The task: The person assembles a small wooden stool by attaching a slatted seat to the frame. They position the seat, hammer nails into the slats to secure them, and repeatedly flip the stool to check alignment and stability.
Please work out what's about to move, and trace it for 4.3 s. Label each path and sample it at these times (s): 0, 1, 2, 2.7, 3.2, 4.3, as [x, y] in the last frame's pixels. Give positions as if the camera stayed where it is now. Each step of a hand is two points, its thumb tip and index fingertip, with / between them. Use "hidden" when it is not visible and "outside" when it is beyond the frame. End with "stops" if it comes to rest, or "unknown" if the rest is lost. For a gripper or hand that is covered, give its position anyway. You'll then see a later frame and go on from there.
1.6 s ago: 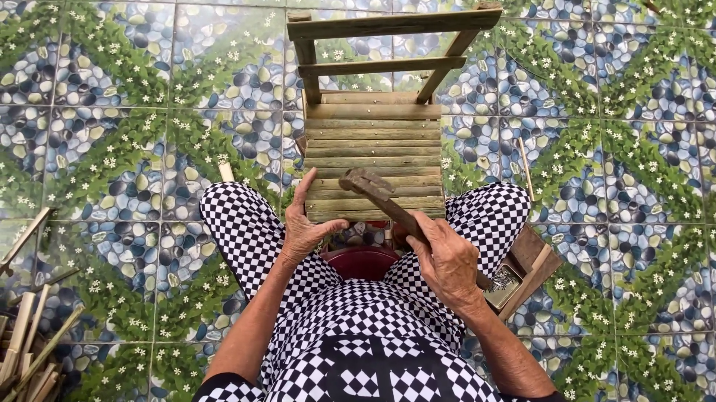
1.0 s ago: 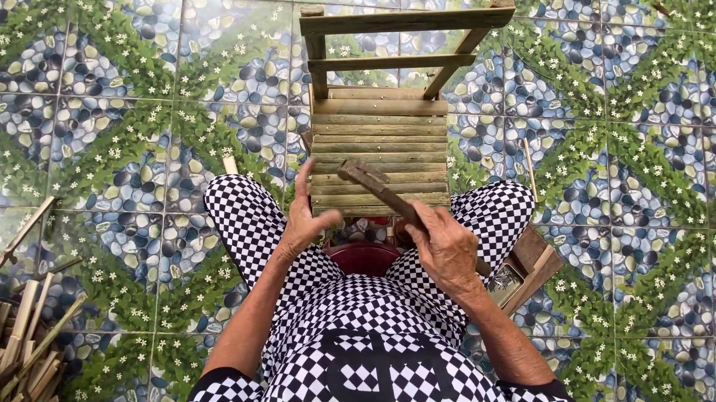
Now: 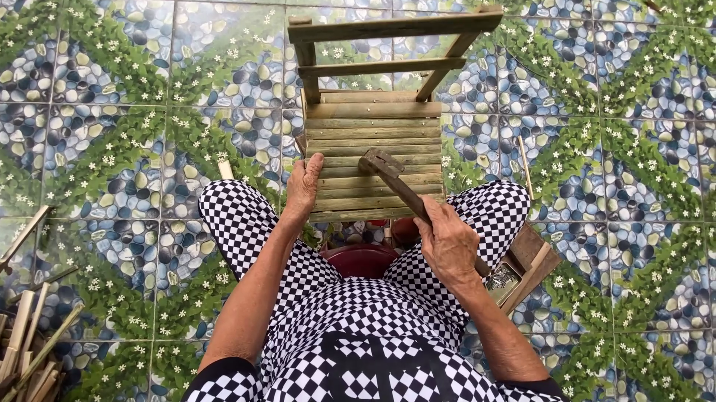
claw hammer: [412, 201] [481, 146] [418, 138] [404, 118] [451, 151] [459, 166]
left hand: [321, 156]/[312, 168] [338, 168]/[307, 171] [336, 169]/[315, 172] [336, 166]/[314, 170] [325, 135]/[294, 124] [334, 118]/[321, 93]
right hand: [418, 220]/[422, 201] [481, 170]/[495, 151] [423, 162]/[430, 140] [411, 142]/[417, 117] [447, 178]/[460, 165] [450, 191]/[455, 191]

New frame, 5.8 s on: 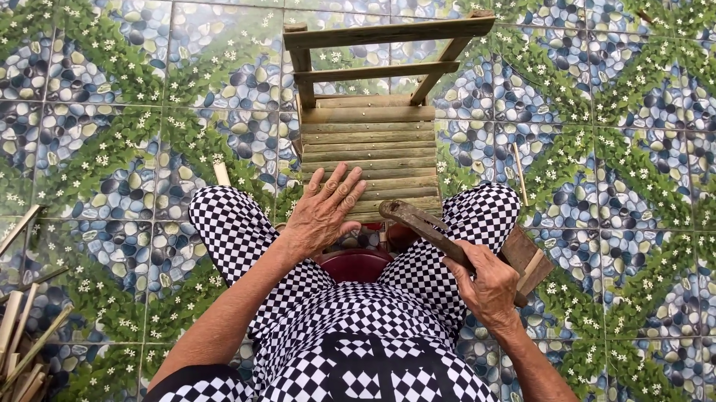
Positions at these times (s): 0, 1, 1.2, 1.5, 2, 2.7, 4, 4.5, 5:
claw hammer: [441, 241] [473, 198] [460, 179] [445, 199] [464, 226] [534, 238] [525, 279] [512, 277] [497, 298]
left hand: [364, 228]/[367, 183] [386, 170]/[377, 125] [385, 170]/[378, 124] [386, 170]/[379, 124] [381, 137]/[380, 107] [402, 53]/[410, 47] unknown
right hand: [446, 258]/[453, 245] [463, 207]/[475, 201] [452, 188]/[465, 180] [449, 209]/[460, 198] [468, 238]/[476, 228] [517, 255]/[529, 246] [492, 281]/[498, 282] [490, 275]/[515, 280] [530, 219]/[537, 211]

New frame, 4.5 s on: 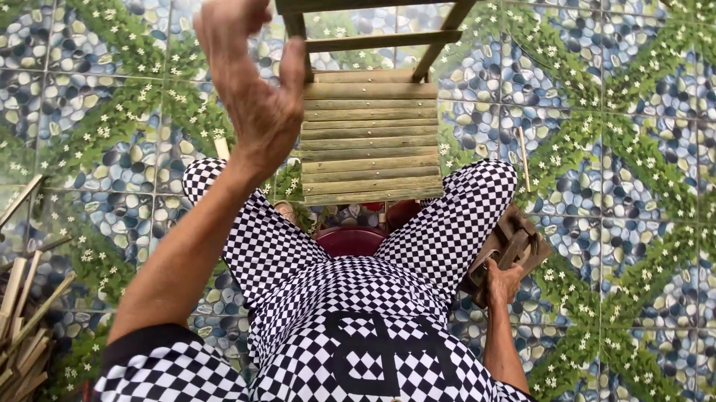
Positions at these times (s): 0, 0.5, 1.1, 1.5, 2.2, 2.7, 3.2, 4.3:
small bamboo stool with backrest: [370, 119] [370, 121] [374, 120] [373, 119] [374, 119] [370, 93] [368, 62] [388, 96]
claw hammer: [509, 257] [484, 252] stops
left hand: [290, 36]/outside [313, 156]/[310, 165] [328, 143]/[313, 140] [328, 143]/[308, 141] [329, 132]/[306, 130] [314, 110]/[298, 109] [296, 80]/[271, 85] [374, 188]/[342, 179]
right hand: [489, 260]/[513, 266] [531, 200]/[538, 193] [424, 138]/[439, 124] [422, 142]/[442, 120] [427, 139]/[435, 136] [430, 82]/[434, 100] [440, 29]/[440, 71] [416, 34]/[419, 43]

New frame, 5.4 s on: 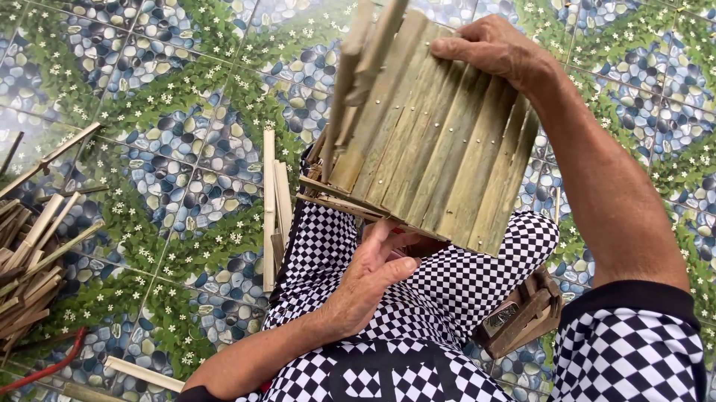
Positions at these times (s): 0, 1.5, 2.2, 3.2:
small bamboo stool with backrest: [416, 128] [404, 144] [409, 153] [385, 146]
left hand: [414, 260]/[416, 219] [401, 275]/[401, 240] [394, 152]/[386, 105] [309, 103]/[325, 56]
right hand: [433, 49]/[473, 60] [420, 75]/[460, 86] [420, 79]/[458, 91] [400, 55]/[427, 79]

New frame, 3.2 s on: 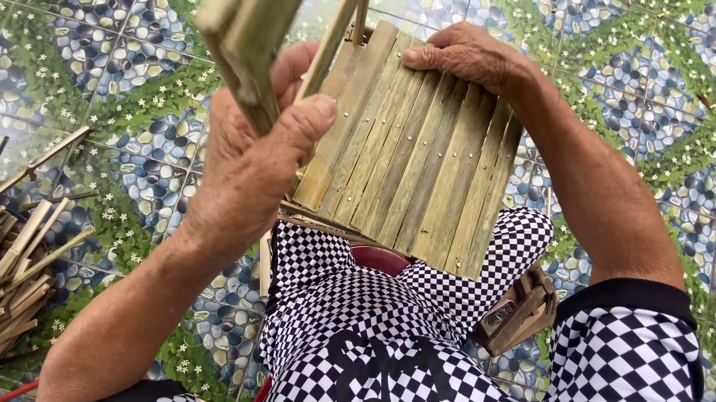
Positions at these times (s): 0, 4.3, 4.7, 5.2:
small bamboo stool with backrest: [392, 145] [507, 152] [517, 163] [512, 165]
left hand: [328, 101]/[340, 56] outside/[441, 21] [475, 27]/[472, 40] [436, 228]/[428, 158]
right hand: [403, 56]/[429, 80] [606, 130]/[620, 124] [608, 147]/[614, 140] [609, 149]/[615, 142]

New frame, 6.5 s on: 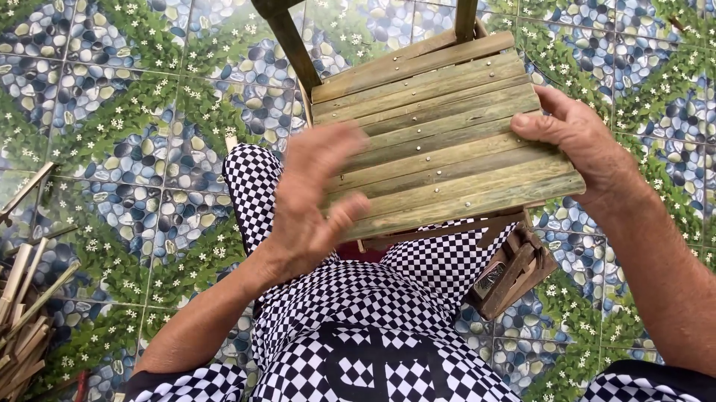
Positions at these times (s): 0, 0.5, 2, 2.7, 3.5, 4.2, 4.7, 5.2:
small bamboo stool with backrest: [420, 128] [400, 135] [375, 127] [364, 122] [373, 115] [373, 115] [370, 120] [375, 128]
left hand: [364, 199]/[366, 141] [318, 142]/[323, 138] [353, 139]/[352, 138] [377, 106]/[338, 68] [425, 65]/[422, 34] [415, 56]/[428, 29] [421, 49]/[428, 36] [421, 44]/[424, 44]
right hand: [518, 123]/[526, 92] [500, 143]/[510, 105] [374, 175]/[405, 115] [368, 166]/[390, 108] [363, 164]/[395, 108] [449, 117]/[457, 77] [450, 116]/[459, 80] [623, 214]/[622, 208]

